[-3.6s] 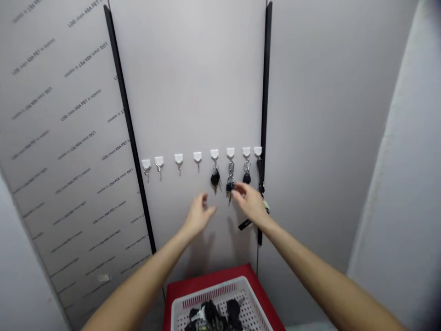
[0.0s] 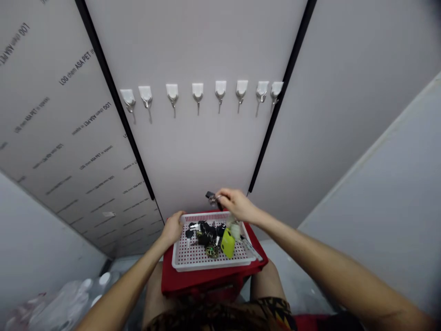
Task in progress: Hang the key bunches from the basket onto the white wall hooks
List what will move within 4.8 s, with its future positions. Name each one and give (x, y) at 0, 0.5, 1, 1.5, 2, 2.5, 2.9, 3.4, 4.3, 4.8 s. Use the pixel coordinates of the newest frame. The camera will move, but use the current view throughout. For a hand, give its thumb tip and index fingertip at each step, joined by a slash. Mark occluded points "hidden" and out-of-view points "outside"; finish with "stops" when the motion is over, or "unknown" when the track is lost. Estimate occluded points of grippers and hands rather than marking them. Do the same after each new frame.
black lanyard key bunch with lime tag and bow: (232, 232) (230, 237) (230, 237) (231, 237) (239, 220) (277, 156) (268, 156) (262, 160) stops
black keys on silver carabiner: hidden hidden hidden hidden hidden hidden hidden hidden (216, 231) (249, 137)
left hand: (179, 224)/(186, 215) (196, 179)/(201, 196) (211, 147)/(220, 176) (217, 234)/(220, 228) (235, 175)/(242, 173) (275, 156)/(276, 152) (266, 171)/(265, 165) (213, 233)/(216, 225) (216, 243)/(214, 237) (251, 163)/(251, 142)
right hand: (220, 197)/(217, 202) (230, 174)/(228, 193) (240, 149)/(236, 175) (233, 227)/(229, 223) (239, 182)/(237, 188) (276, 100)/(268, 112) (273, 114)/(267, 125) (227, 237)/(221, 229) (216, 229)/(213, 222) (251, 125)/(252, 120)

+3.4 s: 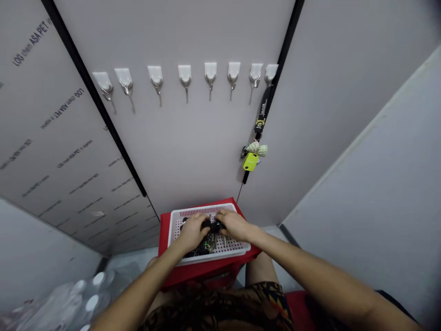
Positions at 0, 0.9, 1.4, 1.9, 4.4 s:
black keys on silver carabiner: hidden (211, 224) (242, 128) (247, 119) (246, 110)
left hand: (208, 227)/(210, 219) (211, 237)/(209, 230) (245, 154)/(244, 131) (234, 166)/(233, 153) unknown
right hand: (222, 230)/(216, 223) (211, 223)/(208, 216) (244, 112)/(245, 106) (256, 105)/(255, 101) (227, 207)/(226, 207)

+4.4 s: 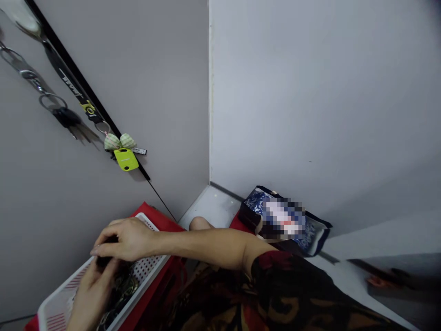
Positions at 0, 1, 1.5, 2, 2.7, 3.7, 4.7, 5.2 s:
thick bunch of black keys on ring: (105, 255) outside outside stops
pair of black-headed keys: hidden hidden hidden hidden (92, 283) outside outside outside
black keys with long silver blades: hidden hidden hidden hidden hidden outside outside (71, 300)
right hand: (90, 252)/(94, 250) outside (103, 300)/(103, 283) (106, 255)/(103, 250) (103, 276)/(98, 276) unknown

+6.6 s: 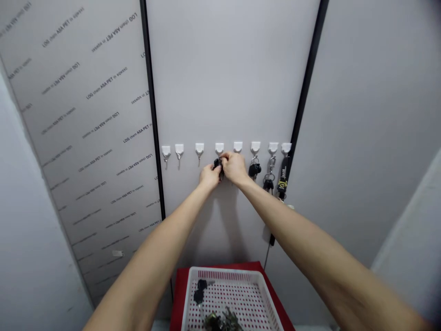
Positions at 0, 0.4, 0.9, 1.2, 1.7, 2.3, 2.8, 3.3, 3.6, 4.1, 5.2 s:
small black key bunch: (201, 291) (201, 291) (197, 289) (197, 291) (198, 222) (198, 170) stops
key bunch with round green charm: (227, 322) (227, 322) (227, 322) (227, 322) (227, 322) (227, 322) (223, 330) (227, 295) (215, 273) (185, 199) (178, 181)
right hand: (224, 159)/(218, 158) (223, 249)/(216, 243) (201, 294)/(195, 279) (200, 293)/(198, 295) (199, 215)/(200, 215) (202, 166)/(198, 160) outside/(223, 319) (228, 278)/(229, 285) (217, 259)/(219, 263) (188, 186)/(187, 183) (212, 324)/(202, 313)

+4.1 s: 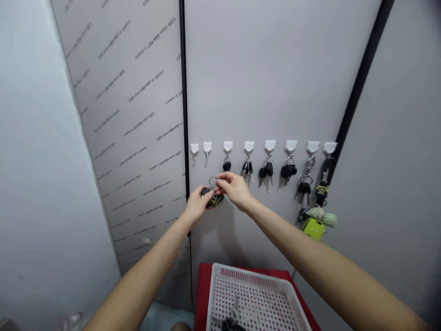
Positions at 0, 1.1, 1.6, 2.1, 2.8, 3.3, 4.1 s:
key bunch with round green charm: (214, 196) (206, 178) stops
black keys with small metal clip: (232, 323) (232, 323) outside (217, 242) (190, 167) (194, 170) (194, 170)
left hand: (216, 193)/(214, 193) (224, 293)/(229, 285) (223, 301)/(230, 292) (224, 246)/(225, 243) (194, 163)/(193, 169) (206, 201)/(205, 191) (217, 186)/(202, 165)
right hand: (218, 183)/(217, 181) (240, 323)/(229, 310) outside (218, 237)/(221, 239) (197, 161)/(193, 160) (220, 193)/(222, 173) (225, 191)/(228, 170)

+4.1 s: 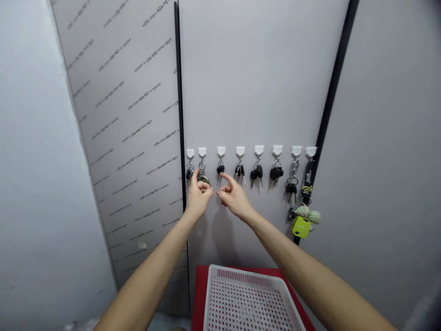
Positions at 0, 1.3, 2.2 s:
key bunch with round green charm: (203, 178) (204, 167) (201, 189)
black keys with small metal clip: (189, 172) (190, 149) (191, 189)
left hand: (210, 187)/(197, 168) (187, 145)/(190, 148) (193, 181)/(190, 178)
right hand: (219, 192)/(221, 173) (210, 157)/(209, 158) (208, 178)/(207, 180)

